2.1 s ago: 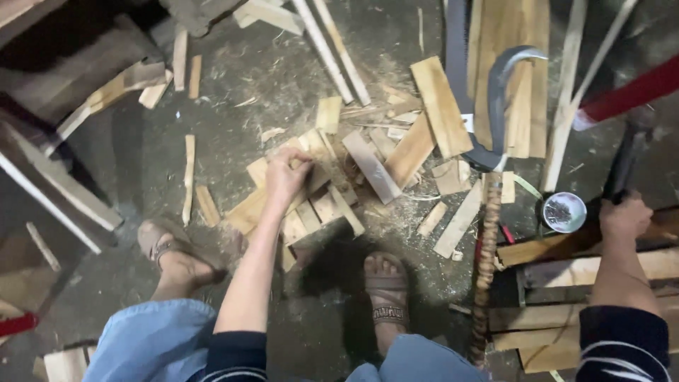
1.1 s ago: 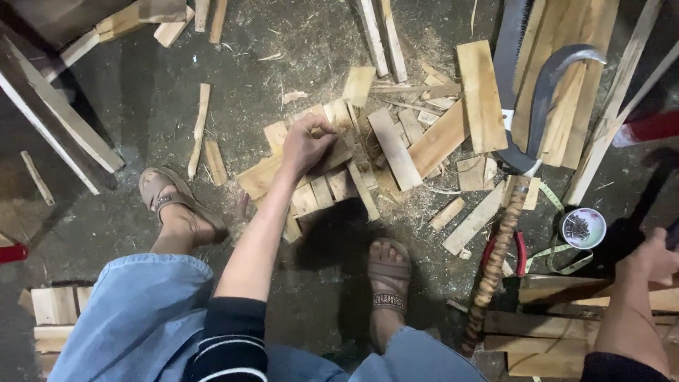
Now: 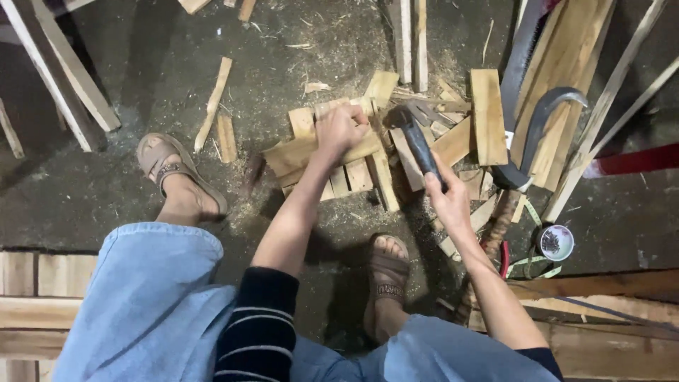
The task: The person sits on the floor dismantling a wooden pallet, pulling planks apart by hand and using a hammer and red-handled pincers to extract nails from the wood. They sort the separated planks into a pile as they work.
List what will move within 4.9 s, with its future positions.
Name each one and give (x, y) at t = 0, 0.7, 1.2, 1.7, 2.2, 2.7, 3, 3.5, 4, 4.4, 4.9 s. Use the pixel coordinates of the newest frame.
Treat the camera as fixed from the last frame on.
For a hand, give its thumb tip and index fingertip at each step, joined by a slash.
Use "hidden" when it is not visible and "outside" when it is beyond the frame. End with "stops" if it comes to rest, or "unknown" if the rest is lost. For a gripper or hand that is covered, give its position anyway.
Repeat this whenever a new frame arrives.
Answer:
claw hammer with dark handle: (422, 151) (401, 144) (409, 138) (409, 141) (404, 140) (416, 137) (411, 137) (422, 138) (410, 151) (423, 158) (415, 165)
right hand: (428, 174)/(430, 155) (414, 162)/(410, 153) (424, 162)/(424, 142) (425, 168)/(426, 149) (422, 166)/(422, 150) (425, 166)/(428, 144) (423, 169)/(425, 146) (434, 168)/(437, 147) (418, 176)/(424, 177) (428, 181)/(439, 177) (372, 131)/(376, 122)

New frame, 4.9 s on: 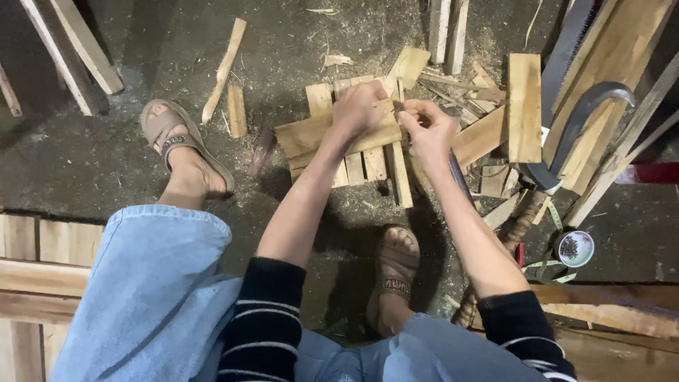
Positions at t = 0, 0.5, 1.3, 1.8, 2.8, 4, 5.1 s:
claw hammer with dark handle: (455, 170) (455, 170) (444, 140) (451, 145) (447, 116) (446, 123) (439, 121)
left hand: (385, 108)/(387, 101) (386, 108)/(388, 104) (382, 106)/(389, 102) (386, 109)/(392, 107) (370, 101)/(393, 95) (376, 107)/(370, 110) (386, 98)/(373, 104)
right hand: (400, 116)/(405, 106) (391, 106)/(389, 106) (437, 137)/(446, 129) (441, 153)/(451, 155) (447, 117)/(446, 106) (445, 126)/(447, 113) (439, 124)/(437, 109)

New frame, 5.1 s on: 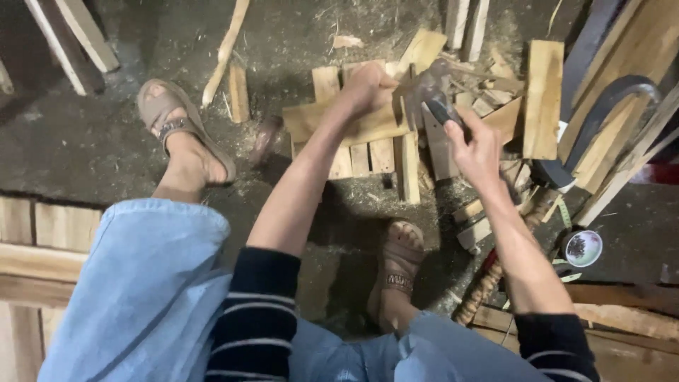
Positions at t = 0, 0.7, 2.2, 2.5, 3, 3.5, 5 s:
claw hammer with dark handle: (451, 122) (464, 159) (463, 167) stops
left hand: (395, 94)/(381, 100) (385, 100)/(414, 99) (378, 89)/(388, 79) (384, 92)/(389, 87) (401, 93)/(404, 87) (393, 91)/(397, 91) (386, 96)/(389, 92)
right hand: (450, 124)/(449, 107) (461, 153)/(468, 140) (387, 147)/(394, 119) (390, 147)/(398, 116) (404, 144)/(410, 118) (397, 145)/(404, 118) (511, 260)/(528, 254)

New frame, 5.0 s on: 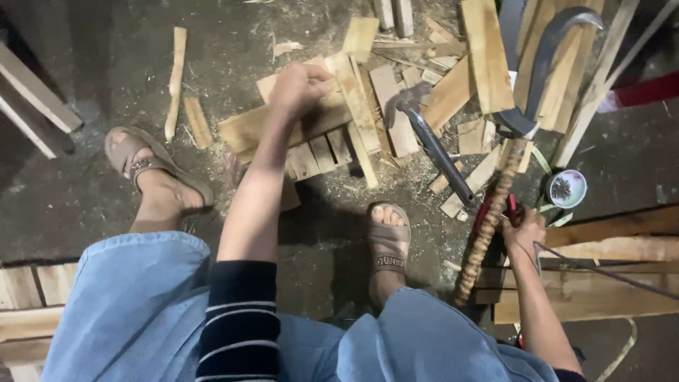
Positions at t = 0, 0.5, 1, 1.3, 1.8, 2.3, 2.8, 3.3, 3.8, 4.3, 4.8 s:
red-handled pincers: (501, 208) (499, 208) (531, 205) (439, 195) (386, 155) (368, 139) (373, 133) (382, 154) (386, 163) (372, 133) (376, 128)
right hand: (503, 221)/(519, 212) (509, 217)/(516, 216) (533, 221)/(545, 223) (450, 191)/(450, 172) (397, 143)/(387, 139) (375, 139)/(362, 141) (378, 139)/(365, 129) (392, 142)/(384, 156) (397, 191)/(394, 175) (393, 170)/(392, 124) (396, 161)/(382, 134)

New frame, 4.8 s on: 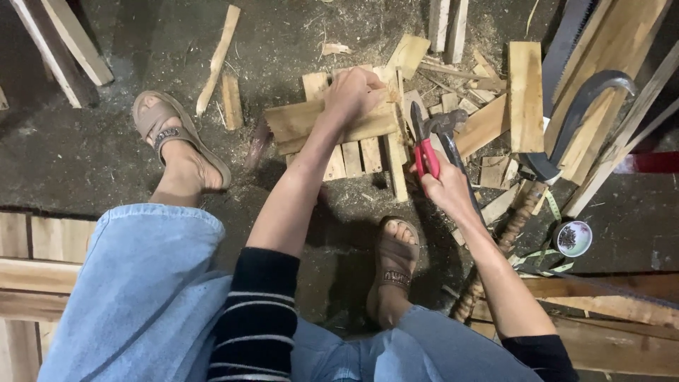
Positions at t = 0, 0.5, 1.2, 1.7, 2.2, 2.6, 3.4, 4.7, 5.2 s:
red-handled pincers: (423, 145) (421, 138) (414, 131) (422, 135) (414, 133) (408, 137) (413, 129) (405, 137) (416, 154)
right hand: (429, 180)/(419, 151) (434, 171)/(441, 124) (430, 163)/(442, 117) (435, 170)/(451, 121) (424, 163)/(442, 120) (412, 170)/(424, 142) (421, 141)/(445, 117) (423, 155)/(422, 113) (415, 189)/(421, 140)

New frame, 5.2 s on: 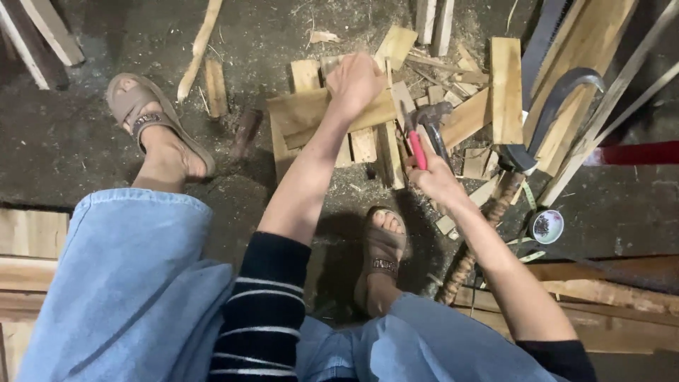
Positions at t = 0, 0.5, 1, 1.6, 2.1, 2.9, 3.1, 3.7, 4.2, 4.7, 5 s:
red-handled pincers: (414, 140) (405, 128) (405, 129) (422, 137) (427, 136) (416, 125) (414, 123) (410, 125) (409, 125) (416, 113) (417, 119)
right hand: (412, 174)/(418, 126) (409, 158)/(420, 116) (409, 166)/(414, 119) (424, 166)/(417, 142) (431, 171)/(429, 127) (431, 161)/(437, 110) (427, 159)/(434, 108) (419, 157)/(437, 115) (425, 152)/(433, 126) (426, 116)/(438, 96) (418, 124)/(435, 106)

